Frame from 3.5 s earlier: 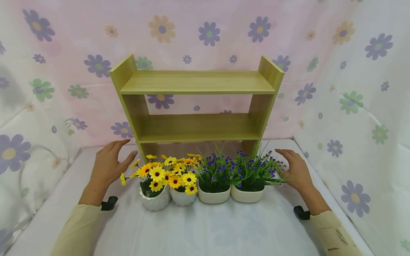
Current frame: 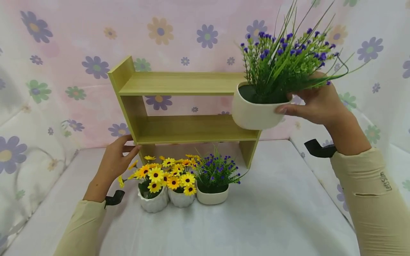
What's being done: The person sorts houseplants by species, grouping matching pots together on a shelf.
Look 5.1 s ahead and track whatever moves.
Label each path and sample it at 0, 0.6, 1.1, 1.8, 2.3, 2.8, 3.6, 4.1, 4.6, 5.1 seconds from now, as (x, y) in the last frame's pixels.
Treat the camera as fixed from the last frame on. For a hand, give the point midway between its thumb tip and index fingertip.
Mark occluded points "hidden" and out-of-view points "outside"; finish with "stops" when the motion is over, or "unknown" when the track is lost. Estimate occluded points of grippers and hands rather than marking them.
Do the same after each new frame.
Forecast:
purple flowering plant in cream oval pot: (268, 82) (253, 54) stops
purple flowering plant in cream oval pot: (213, 181) (213, 181) (213, 181) (213, 181) (213, 181) (213, 181) (214, 180) (218, 175) (223, 162) (223, 136)
right hand: (271, 97) (259, 64) (261, 66) (267, 94) (256, 136) (227, 172) (216, 185) (220, 178) (228, 169) (230, 145)

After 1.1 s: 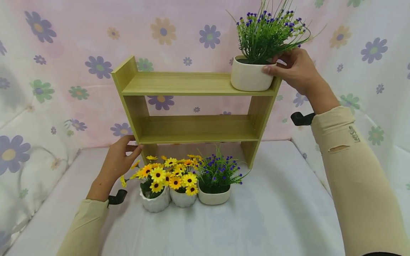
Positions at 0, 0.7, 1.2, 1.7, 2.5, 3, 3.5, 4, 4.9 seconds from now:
purple flowering plant in cream oval pot: (215, 181) (215, 181) (215, 181) (215, 181) (216, 180) (220, 175) (225, 162) (226, 137) (220, 70)
right hand: (264, 66) (270, 95) (259, 136) (229, 172) (218, 186) (222, 178) (231, 170) (233, 145) (229, 93)

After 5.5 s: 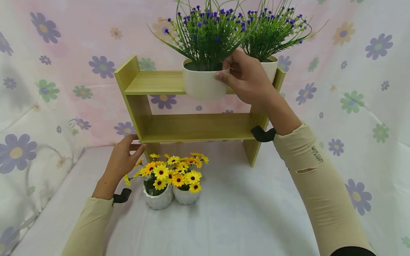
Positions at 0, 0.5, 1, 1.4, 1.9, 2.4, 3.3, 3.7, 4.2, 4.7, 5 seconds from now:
yellow daisies in white round pot: (186, 181) (186, 181) (186, 181) (186, 181) (186, 181) (186, 181) (186, 181) (186, 181) (186, 180) (194, 168) (201, 157)
right hand: (218, 73) (212, 66) (210, 66) (212, 88) (209, 141) unknown

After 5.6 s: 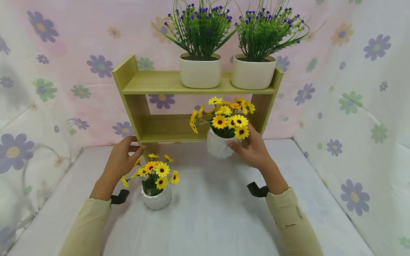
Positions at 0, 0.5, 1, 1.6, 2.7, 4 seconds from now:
yellow daisies in white round pot: (224, 129) (235, 120) (238, 116) stops
right hand: (226, 133) (236, 123) (239, 121) (242, 118) (175, 174) (151, 190)

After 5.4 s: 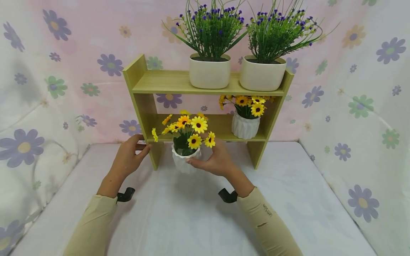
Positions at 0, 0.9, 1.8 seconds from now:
yellow daisies in white round pot: (186, 144) (200, 118) (201, 115)
right hand: (185, 149) (200, 121) (202, 121)

